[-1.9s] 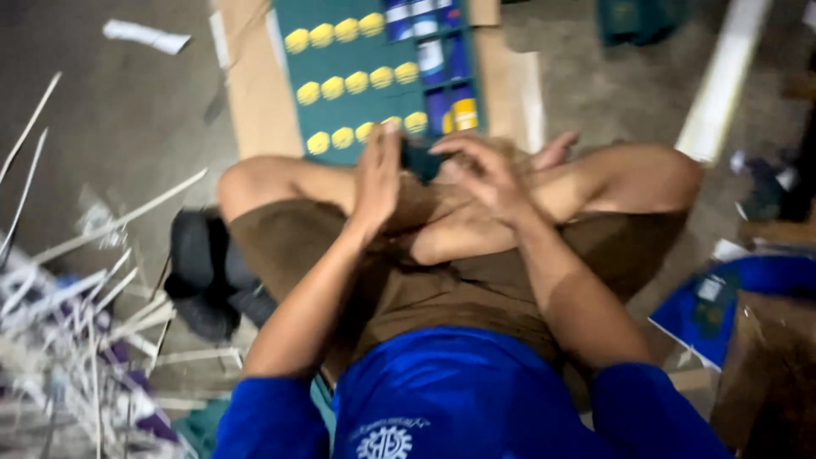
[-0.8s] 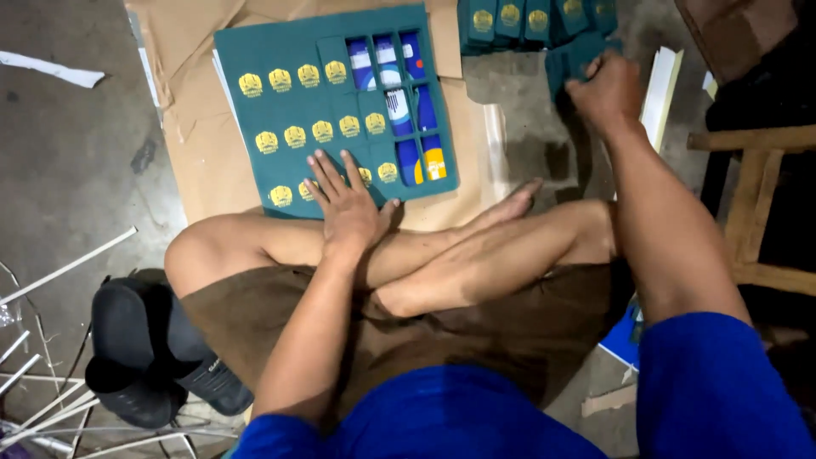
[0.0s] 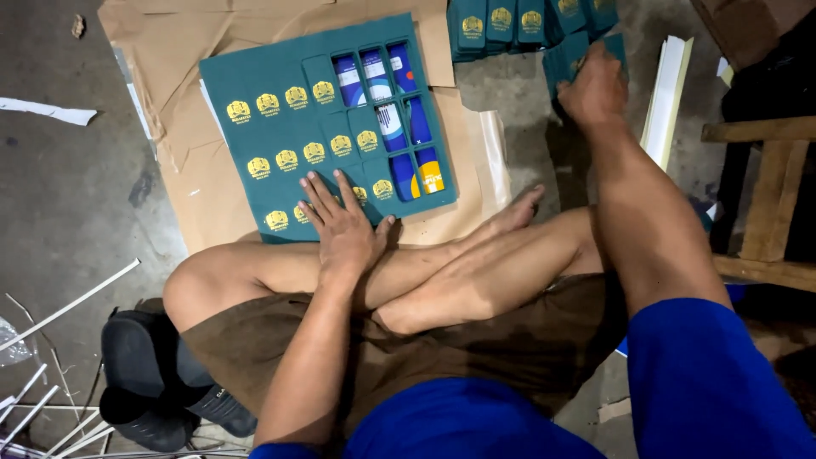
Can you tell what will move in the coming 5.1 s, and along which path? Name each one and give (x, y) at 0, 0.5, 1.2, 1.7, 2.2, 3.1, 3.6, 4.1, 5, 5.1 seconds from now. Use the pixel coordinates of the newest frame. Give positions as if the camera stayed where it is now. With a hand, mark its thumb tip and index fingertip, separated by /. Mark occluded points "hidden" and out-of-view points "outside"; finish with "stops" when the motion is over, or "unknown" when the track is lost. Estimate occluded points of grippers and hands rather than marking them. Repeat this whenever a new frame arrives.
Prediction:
stack of green cards with yellow logo: (574, 59) (568, 52) (552, 69) stops
left hand: (394, 217)/(331, 172) (376, 194)/(328, 166) (236, 163)/(212, 165) (277, 146)/(248, 114) (301, 147)/(287, 117) (286, 162)/(265, 133) (282, 163)/(265, 133) (278, 163)/(258, 134) (361, 116)/(348, 129) (359, 120)/(353, 132)
right hand: (560, 83)/(589, 56) (558, 68)/(592, 33) (356, 148)/(362, 128) (353, 144)/(367, 124) (370, 124)/(372, 126) (351, 123)/(338, 111) (349, 118)/(350, 114) unknown

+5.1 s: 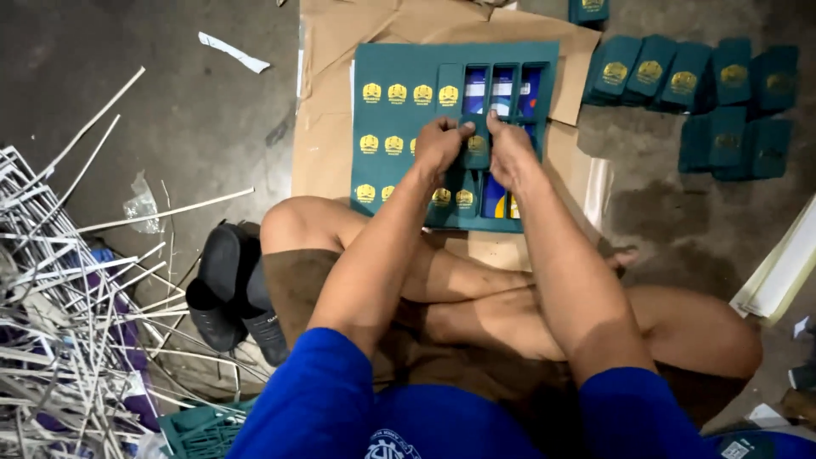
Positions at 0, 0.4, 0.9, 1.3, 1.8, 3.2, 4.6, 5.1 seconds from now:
stack of green cards with yellow logo: (476, 143) (471, 131) (465, 134) (466, 129) (501, 107) (493, 186) (503, 196) (512, 200)
left hand: (473, 123)/(464, 133) (461, 110)/(463, 116) (465, 109)/(468, 126) (462, 95)/(465, 106) (493, 91)/(495, 90) (478, 157)/(463, 142) (481, 154)/(496, 166) (482, 164)/(510, 189)
right hand: (489, 113)/(476, 125) (490, 100)/(479, 111) (476, 114)/(479, 126) (479, 130)/(483, 121) (499, 130)/(506, 105) (485, 196)/(516, 157) (510, 196)/(510, 173) (529, 189)/(515, 188)

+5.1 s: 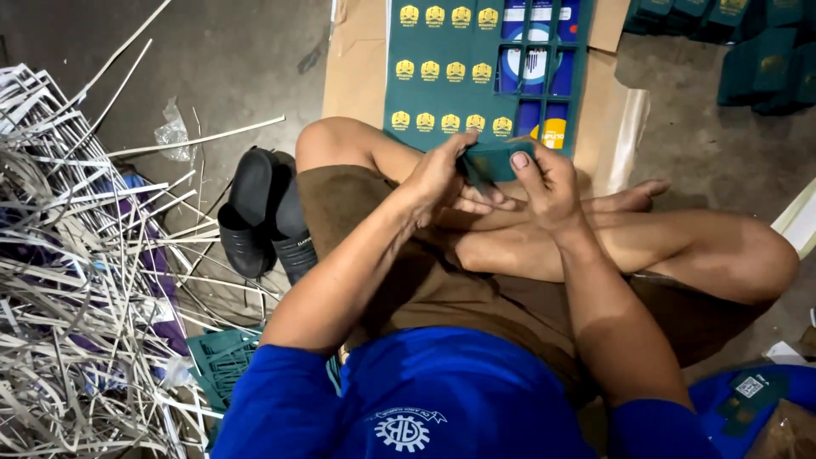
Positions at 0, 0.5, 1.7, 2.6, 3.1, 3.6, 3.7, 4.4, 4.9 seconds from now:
stack of green cards with yellow logo: (495, 161) (490, 168) (479, 163) (491, 169) (488, 175) (483, 177) (482, 177) (485, 159) (495, 135)
left hand: (469, 128)/(500, 158) (469, 135)/(502, 186) (462, 124)/(470, 135) (467, 133)/(477, 172) (470, 137)/(496, 160) (471, 138)/(496, 167) (470, 136)/(495, 165) (501, 134)/(492, 140) (482, 125)/(487, 102)
right hand: (517, 155)/(504, 155) (531, 153)/(512, 155) (486, 177)/(498, 153) (527, 165)/(516, 156) (543, 159)/(523, 161) (541, 159)/(523, 164) (540, 158)/(526, 165) (498, 189)/(502, 174) (506, 176)/(515, 166)

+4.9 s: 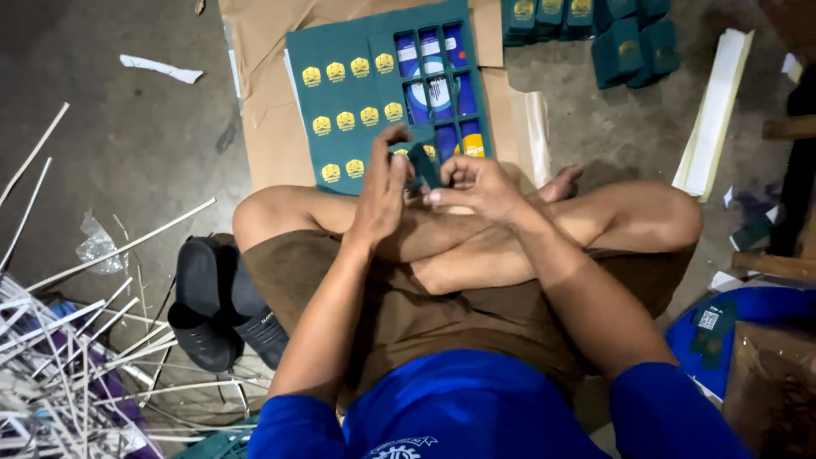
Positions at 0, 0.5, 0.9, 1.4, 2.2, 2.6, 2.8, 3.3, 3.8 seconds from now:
stack of green cards with yellow logo: (420, 158) (591, 50) (582, 51) (564, 76) stops
left hand: (402, 154)/(402, 132) (414, 178)/(389, 154) (418, 177)/(393, 154) (414, 174)/(391, 155) (370, 112)/(369, 111) stops
right hand: (438, 192)/(444, 182) (574, 75)/(598, 63) (581, 71)/(592, 56) (580, 81)/(587, 66) (410, 162)/(429, 146) (414, 155)/(415, 157) (407, 144)/(413, 153) (409, 130)/(409, 144) (412, 136)/(411, 150)

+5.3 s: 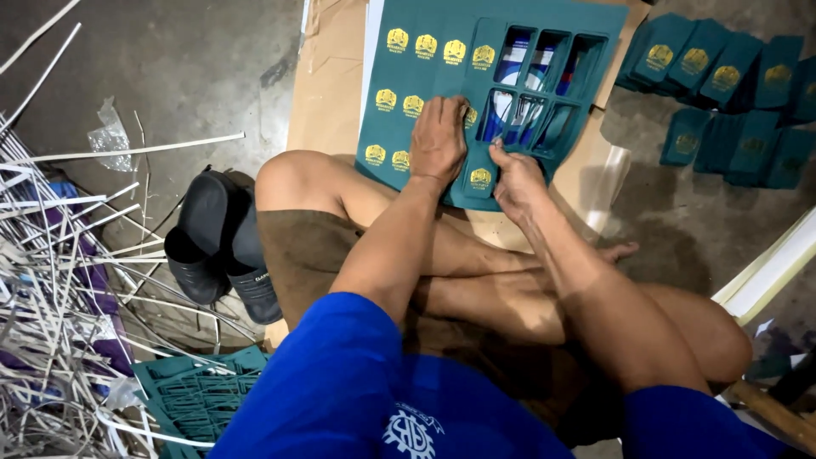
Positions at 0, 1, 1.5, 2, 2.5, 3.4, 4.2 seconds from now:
stack of green cards with yellow logo: (481, 177) (481, 177) (481, 177) (479, 180) (481, 176) (484, 181) (486, 156)
stack of green die-cut sheets: (482, 105) (478, 106) (477, 107) (475, 110) (480, 105) (483, 109) (480, 85)
left hand: (462, 110)/(461, 103) (464, 112)/(462, 104) (463, 112)/(464, 103) (462, 115)/(464, 102) (474, 113)/(472, 102) (470, 110)/(473, 94) (500, 165)/(482, 134)
right hand: (495, 143)/(487, 146) (491, 147)/(476, 155) (489, 149)/(481, 158) (494, 152)/(480, 156) (494, 150)/(484, 157) (499, 149)/(484, 153) (511, 120)/(502, 138)

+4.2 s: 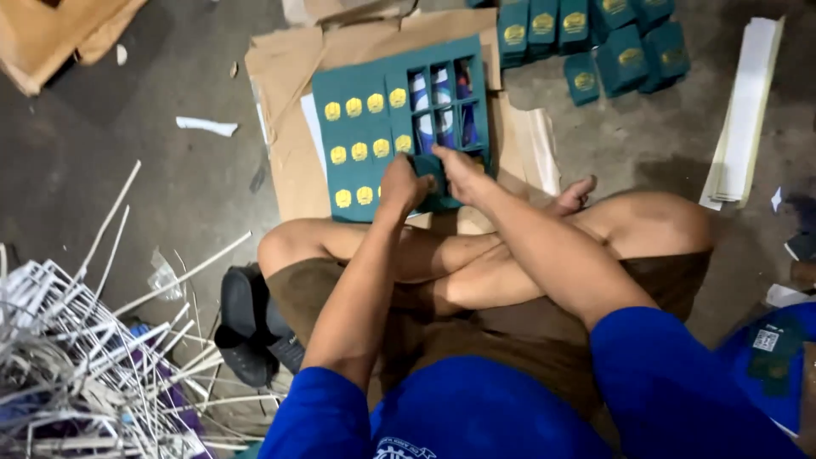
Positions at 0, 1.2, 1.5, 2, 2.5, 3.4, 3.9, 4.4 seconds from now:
stack of green cards with yellow logo: (430, 180) (431, 184) (429, 185) (432, 176) (433, 178) (421, 169) (412, 161) (438, 150)
left hand: (431, 178)/(409, 162) (434, 183)/(417, 183) (434, 181)/(416, 174) (435, 174)/(416, 164) (433, 169)/(418, 167) (417, 157)/(410, 157) (407, 146)/(412, 158) (414, 137)/(427, 139)
right hand: (434, 146)/(434, 162) (434, 151)/(431, 163) (436, 151)/(431, 161) (436, 145)/(437, 156) (433, 146)/(425, 157) (429, 132)/(426, 145) (424, 169)/(427, 144) (431, 154)/(436, 134)

